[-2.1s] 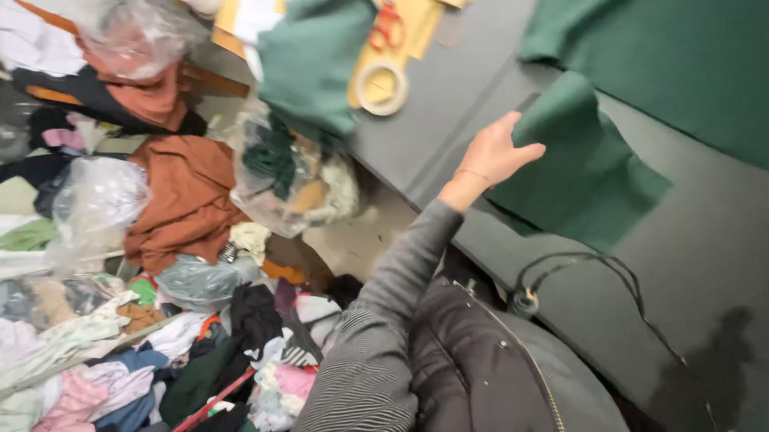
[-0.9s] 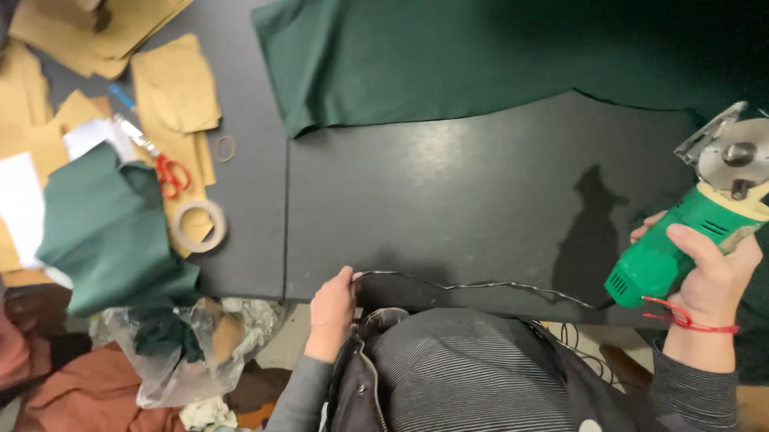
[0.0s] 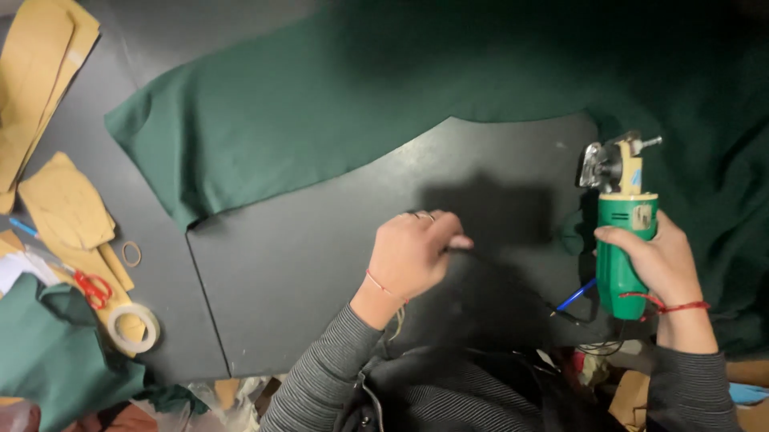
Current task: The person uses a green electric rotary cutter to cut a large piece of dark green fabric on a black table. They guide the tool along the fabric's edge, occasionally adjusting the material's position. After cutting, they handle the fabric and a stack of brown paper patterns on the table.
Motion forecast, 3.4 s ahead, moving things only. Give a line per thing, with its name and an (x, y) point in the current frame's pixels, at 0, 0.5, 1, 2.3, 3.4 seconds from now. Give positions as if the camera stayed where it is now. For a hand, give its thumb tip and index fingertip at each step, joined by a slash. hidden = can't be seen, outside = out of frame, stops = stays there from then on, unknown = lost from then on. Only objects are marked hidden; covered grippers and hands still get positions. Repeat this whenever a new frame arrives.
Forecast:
green electric rotary cutter: (625, 226) (623, 221) (607, 207) (600, 153) (595, 119)
black power cord: (499, 266) (507, 207) hidden (552, 206) (552, 206)
left hand: (465, 236)/(448, 238) (468, 185)/(487, 168) (529, 169)/(550, 126) (522, 177)/(540, 151) (522, 179)/(541, 153)
right hand: (604, 233)/(611, 217) (601, 227)/(610, 210) (586, 202)/(606, 194) (579, 155)/(590, 148) (572, 112)/(584, 112)

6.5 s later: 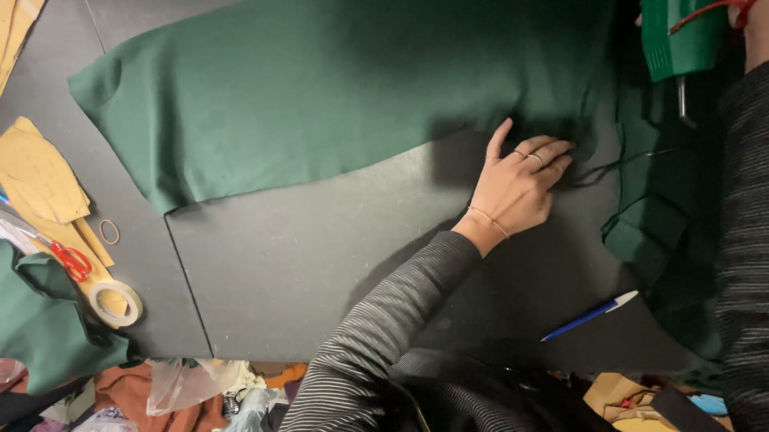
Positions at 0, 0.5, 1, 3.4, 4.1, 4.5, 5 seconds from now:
green electric rotary cutter: hidden (715, 13) (685, 83) (679, 289) (543, 270) (510, 272) (482, 273)
large dark green fabric: (367, 78) (367, 53) (366, 53) (352, 139) (363, 168) stops
left hand: (544, 183)/(566, 160) (567, 152)/(549, 143) outside (381, 272)/(381, 257) (391, 297)/(392, 293) (393, 289)/(395, 281) (391, 283)/(396, 267)

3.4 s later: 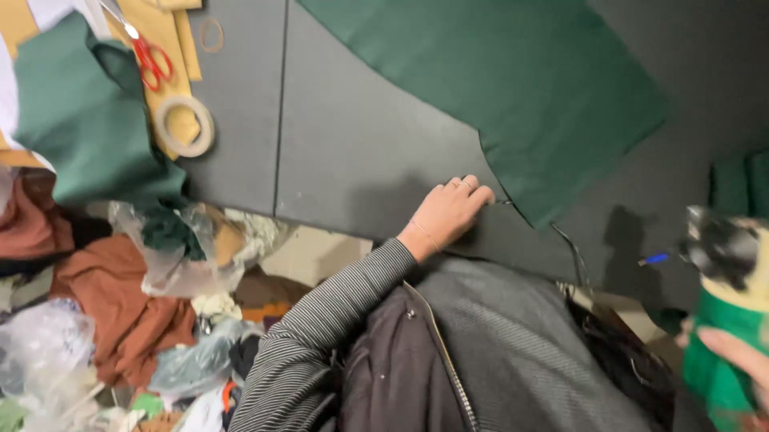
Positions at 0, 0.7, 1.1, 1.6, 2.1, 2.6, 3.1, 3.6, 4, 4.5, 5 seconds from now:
green electric rotary cutter: (728, 322) (622, 266) (595, 257) (571, 249) (558, 232) (540, 215) (539, 211) (566, 258) (584, 274) (564, 260) (536, 227)
large dark green fabric: (511, 72) (499, 107) (499, 107) (499, 107) (499, 107) (499, 107) (499, 107) (486, 120) (477, 129) (476, 137) (466, 137)
left hand: (471, 214)/(482, 199) (474, 242)/(477, 238) (476, 236)/(481, 229) (472, 231)/(488, 216) (474, 229)/(483, 220) (474, 228)/(482, 220) (457, 224)/(468, 217) (449, 151)/(463, 124) (479, 232)/(464, 207) (459, 230)/(462, 227) (459, 233)/(461, 230)
right hand: (698, 320)/(682, 314) (609, 287)/(618, 261) (576, 276)/(590, 242) (552, 267)/(566, 225) (539, 253)/(556, 213) (521, 236)/(537, 196) (520, 235)/(536, 198) (551, 278)/(568, 237) (570, 297)/(583, 265) (546, 280)/(561, 237) (518, 249)/(539, 210)

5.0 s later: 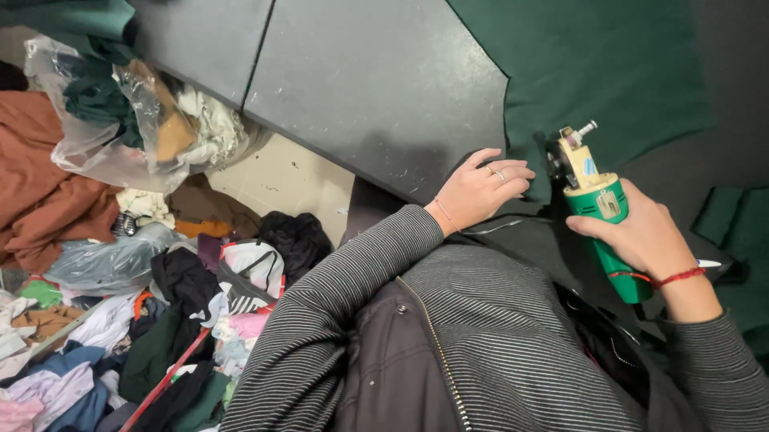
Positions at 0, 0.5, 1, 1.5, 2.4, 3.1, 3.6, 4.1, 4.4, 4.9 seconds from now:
green electric rotary cutter: (597, 206) (590, 180) (592, 176) (596, 221) (719, 273) (631, 182) (642, 188) stops
large dark green fabric: (595, 72) (589, 58) (586, 48) (600, 28) outside stops
left hand: (516, 190)/(520, 187) (515, 190)/(522, 186) (501, 168)/(507, 159) (548, 45)/outside (605, 261)/(661, 215) (607, 266)/(591, 209) (604, 276)/(581, 217) stops
right hand: (573, 223)/(601, 191) (565, 196)/(596, 165) (568, 197)/(597, 166) (575, 245)/(599, 213) (702, 275)/(727, 245) outside outside outside outside outside

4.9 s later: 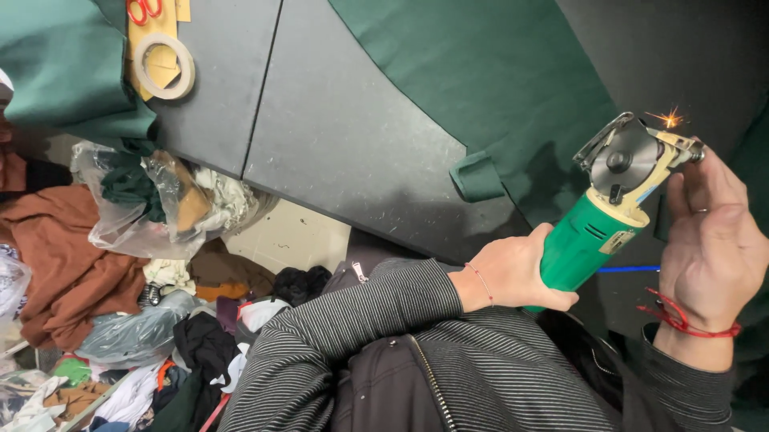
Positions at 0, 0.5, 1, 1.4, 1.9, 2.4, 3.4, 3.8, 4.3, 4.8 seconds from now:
right hand: (738, 200)/(706, 156) (727, 203)/(699, 154) (723, 207)/(698, 156) (721, 206)/(697, 157) (729, 204)/(702, 157) (721, 207)/(697, 157) (717, 207)/(695, 155) (726, 209)/(704, 159) (717, 207)/(695, 155) (718, 205)/(694, 153)

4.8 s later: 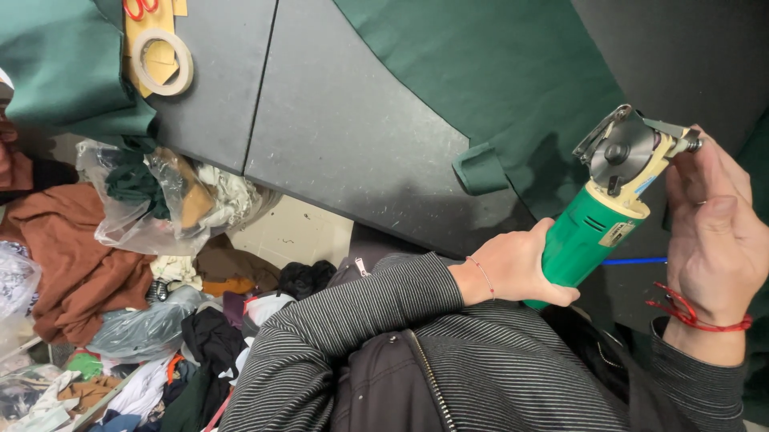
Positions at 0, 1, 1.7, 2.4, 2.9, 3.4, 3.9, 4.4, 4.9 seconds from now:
green electric rotary cutter: (602, 206) (609, 204) (587, 244) (573, 233) (560, 204) (554, 174) (554, 150) (544, 117) (535, 78)
large dark green fabric: (495, 74) (495, 74) (514, 99) (504, 98) (501, 94) (508, 71) (505, 48) (496, 14) outside
left hand: (571, 300)/(554, 236) (576, 302)/(555, 238) (482, 196)/(490, 189) (476, 193)/(494, 188) (478, 193)/(491, 192) (486, 200)/(495, 193) (498, 212)/(505, 208) (502, 221)/(510, 215) (502, 222)/(511, 214)
right hand: (723, 198)/(699, 143) (674, 217)/(695, 159) (571, 272)/(576, 246) (566, 262)/(569, 219) (554, 237)/(559, 198) (544, 205)/(554, 173) (543, 183)/(556, 154) (534, 151)/(547, 131) (527, 117)/(540, 95)

